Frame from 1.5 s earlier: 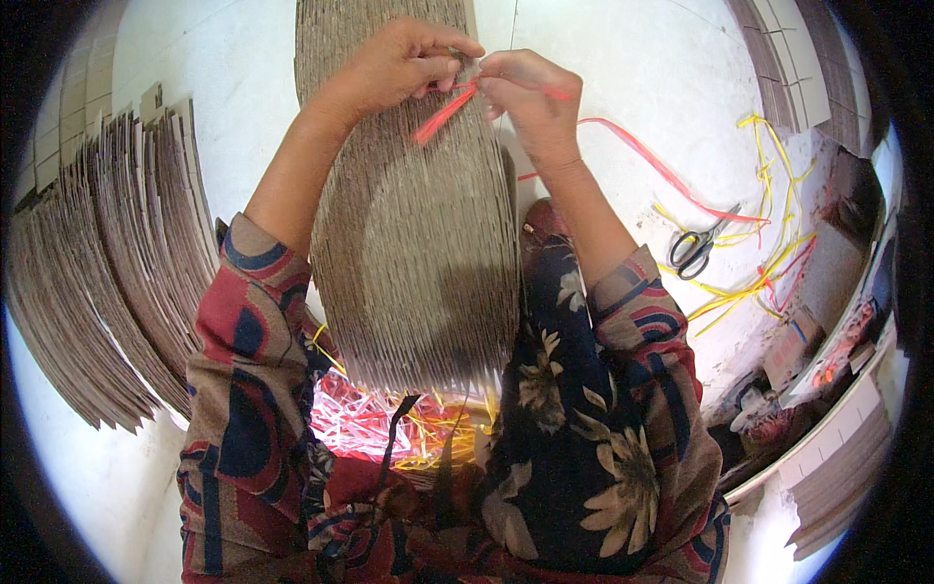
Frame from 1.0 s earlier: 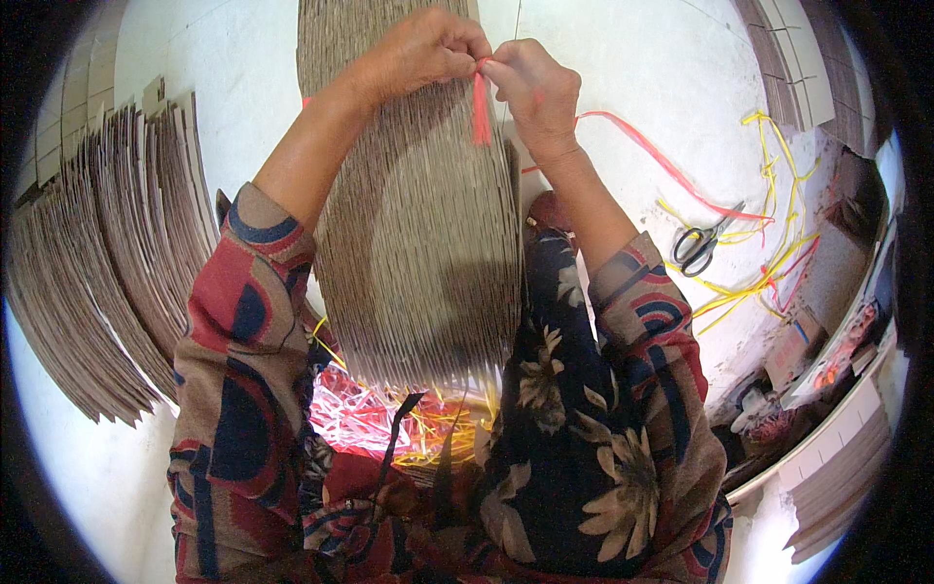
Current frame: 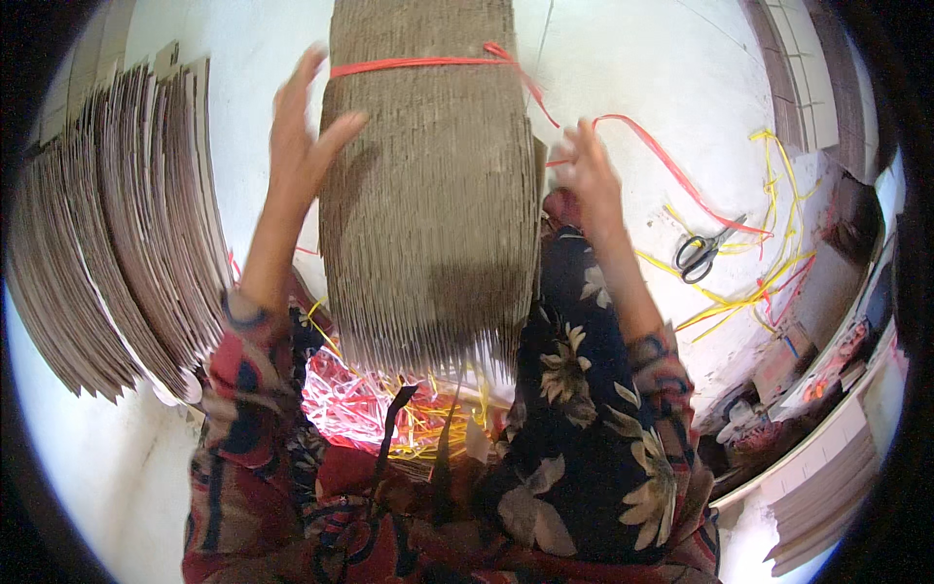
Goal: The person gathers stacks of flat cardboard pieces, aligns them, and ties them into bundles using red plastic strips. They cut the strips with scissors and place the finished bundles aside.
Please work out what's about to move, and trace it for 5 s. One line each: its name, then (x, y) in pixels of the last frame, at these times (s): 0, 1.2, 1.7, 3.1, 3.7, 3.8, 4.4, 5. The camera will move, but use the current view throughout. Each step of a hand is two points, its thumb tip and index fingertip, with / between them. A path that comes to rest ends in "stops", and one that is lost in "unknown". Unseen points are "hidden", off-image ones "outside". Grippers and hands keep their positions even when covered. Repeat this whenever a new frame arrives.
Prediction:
bundle of flat cardboard pieces: (429, 168) (430, 121) (436, 115) (423, 131) stops
red plastic strip: (620, 120) (375, 195) (327, 145) (545, 129) (534, 124) (533, 124) (525, 115) (531, 124)
left hand: (363, 121)/(320, 66) (353, 192)/(356, 205) (300, 146)/(305, 147) (515, 144)/(541, 135) (498, 140)/(511, 124) (494, 138)/(508, 123) (496, 140)/(502, 135) (523, 144)/(531, 130)
right hand: (562, 163)/(576, 125) (388, 256)/(363, 214) (389, 246)/(376, 218) (556, 159)/(559, 123) (580, 112)/(595, 114) (582, 115)/(612, 100) (551, 106)/(559, 110) (581, 153)/(584, 175)

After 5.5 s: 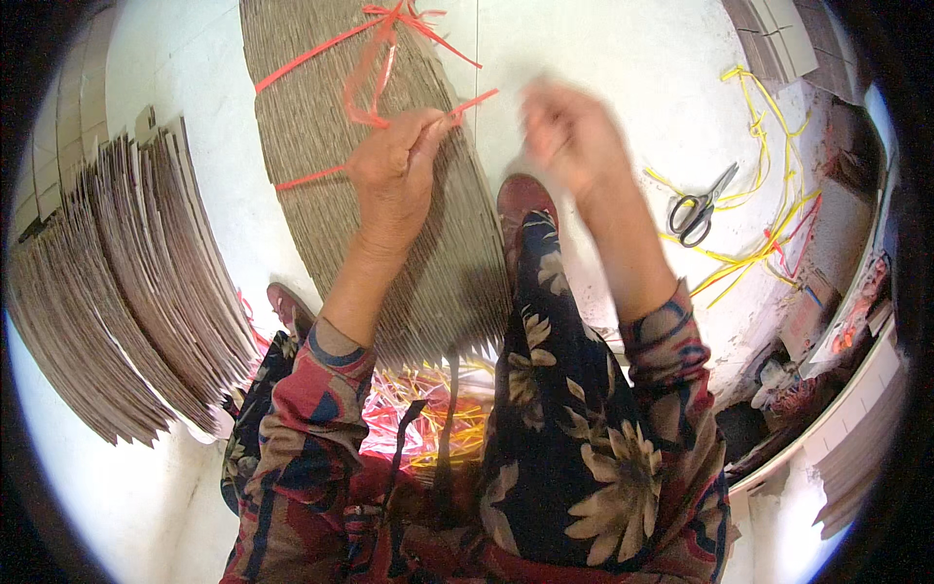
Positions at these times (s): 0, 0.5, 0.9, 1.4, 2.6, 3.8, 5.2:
red plastic strip: (445, 117) (437, 123) (429, 133) (446, 132) (451, 135) (403, 146) (383, 147)
left hand: (441, 127)/(435, 118) (430, 117)/(431, 131) (404, 138)/(395, 138) (401, 94)/(407, 132) (407, 113)/(407, 132) (485, 101)/(478, 126) (448, 155)/(441, 146)
right hand: (544, 82)/(531, 93) (455, 143)/(434, 137) (478, 126)/(480, 119) (464, 84)/(480, 109) (469, 114)/(467, 131) (449, 87)/(458, 113) (471, 134)/(467, 125)

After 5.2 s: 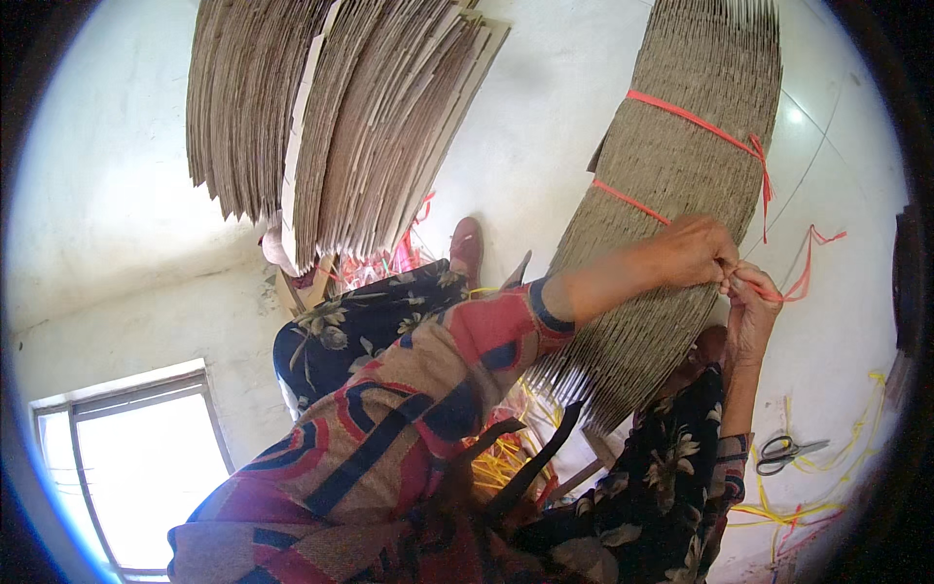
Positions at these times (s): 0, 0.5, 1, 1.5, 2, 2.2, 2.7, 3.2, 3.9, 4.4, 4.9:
bundle of flat cardboard pieces: (674, 197) (674, 197) (674, 197) (674, 197) (674, 197) (674, 197) (674, 197) (674, 197) (674, 197) (668, 184) (689, 174)
red plastic strip: (664, 220) (648, 214) (703, 243) (682, 229) (657, 214) (639, 207) (706, 246) (718, 255) (677, 234) stops
black-handled scissors: (788, 453) (788, 453) (788, 453) (788, 453) (789, 453) (785, 454) (796, 431) (752, 327) (779, 330) (794, 368) (794, 368)
left hand: (724, 286)/(724, 275) (732, 259)/(734, 251) (714, 249)/(714, 241) (703, 268)/(725, 239) (725, 288)/(723, 285) (772, 282)/(754, 286) (855, 261)/(832, 268) (873, 279)/(854, 290) (751, 446)/(757, 440) (551, 371)/(539, 309) (534, 320)/(530, 269)
right hand: (737, 281)/(739, 272) (737, 262)/(738, 256) (740, 261)/(731, 270) (792, 417)/(804, 418) (762, 447)/(775, 462) (762, 450)/(780, 467) (780, 419)/(786, 412) (716, 330)/(737, 319) (759, 344)/(779, 337) (632, 396)/(693, 334) (685, 349)/(703, 304)

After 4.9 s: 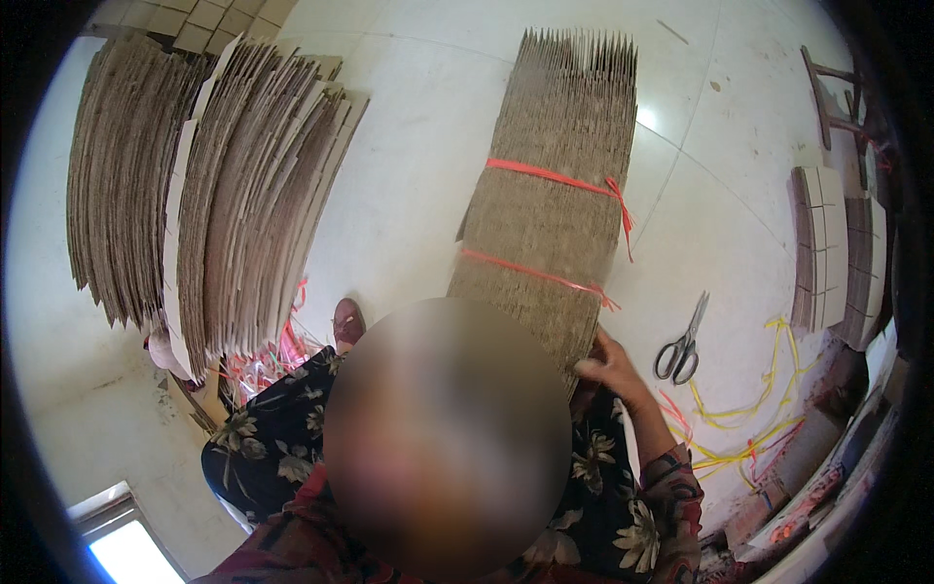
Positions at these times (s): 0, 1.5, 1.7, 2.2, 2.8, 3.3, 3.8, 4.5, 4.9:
bundle of flat cardboard pieces: (547, 219) outside stops
long red plastic strip: hidden hidden hidden hidden hidden hidden hidden (353, 444) (272, 564)
left hand: (432, 382)/(415, 336) (253, 195)/(236, 147) unknown
right hand: (578, 368)/(584, 324) (514, 334)/(501, 302) (561, 404)/(557, 394) (663, 404)/(649, 407) (665, 447)/(668, 412) (690, 395)/(691, 360) (650, 439)/(654, 418) (668, 414)/(673, 383) outside/(289, 555)

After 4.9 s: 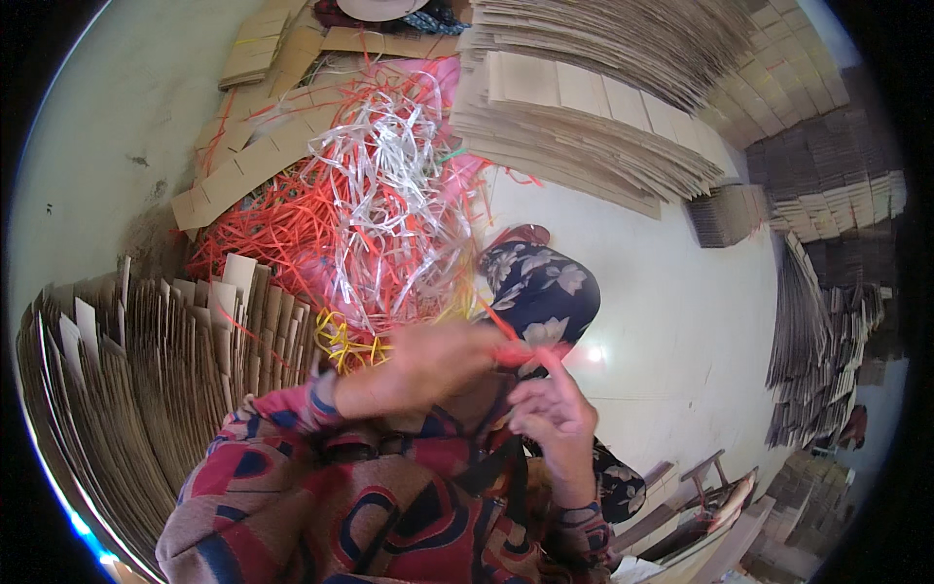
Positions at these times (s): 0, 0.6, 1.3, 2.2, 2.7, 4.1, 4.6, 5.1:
long red plastic strip: (508, 345) (550, 328) (528, 347) (598, 358) (572, 384) (606, 388) (603, 420) (611, 412)
left hand: (485, 357)/(498, 342) (364, 302)/(369, 293) (310, 254)/(299, 248) (403, 284)/(407, 270) (363, 280)/(363, 269) (630, 377)/(625, 382) (591, 437)/(630, 395) (604, 431)/(621, 391)
right hand: (524, 407)/(537, 357) (779, 371)/(766, 374) (776, 458)/(773, 448) (767, 502)/(761, 509) (758, 482)/(749, 484) (605, 401)/(630, 361) (631, 429)/(627, 420) (620, 435)/(620, 422)

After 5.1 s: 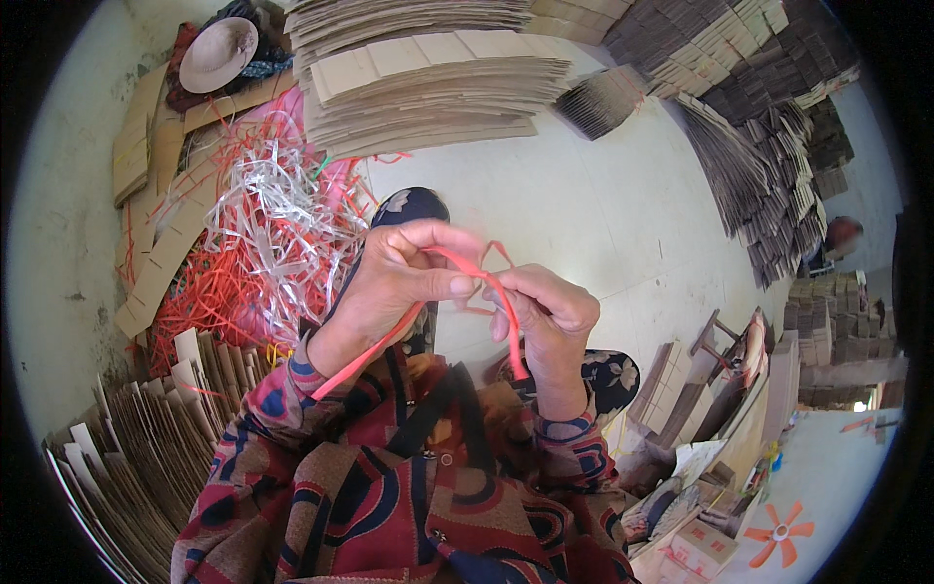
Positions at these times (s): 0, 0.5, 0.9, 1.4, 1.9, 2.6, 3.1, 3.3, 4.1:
long red plastic strip: (474, 272) (458, 254) (435, 272) (424, 281) (476, 287) (479, 297) (511, 280) (525, 285) (571, 313)
left hand: (470, 287)/(474, 249) (440, 255)/(406, 195) (455, 310)/(463, 280) (294, 274)/(301, 276) (318, 309)/(323, 314) (233, 307)/(227, 301) (384, 323)/(393, 295) (454, 350)/(465, 309) (342, 252)/(355, 254)
right hand: (504, 292)/(496, 279) (499, 283)/(496, 280) (470, 299)/(469, 293) (615, 294)/(617, 292) (718, 282)/(716, 272) (764, 302)/(755, 294) (556, 247)/(505, 263) (482, 312)/(446, 322) (721, 258)/(710, 250)

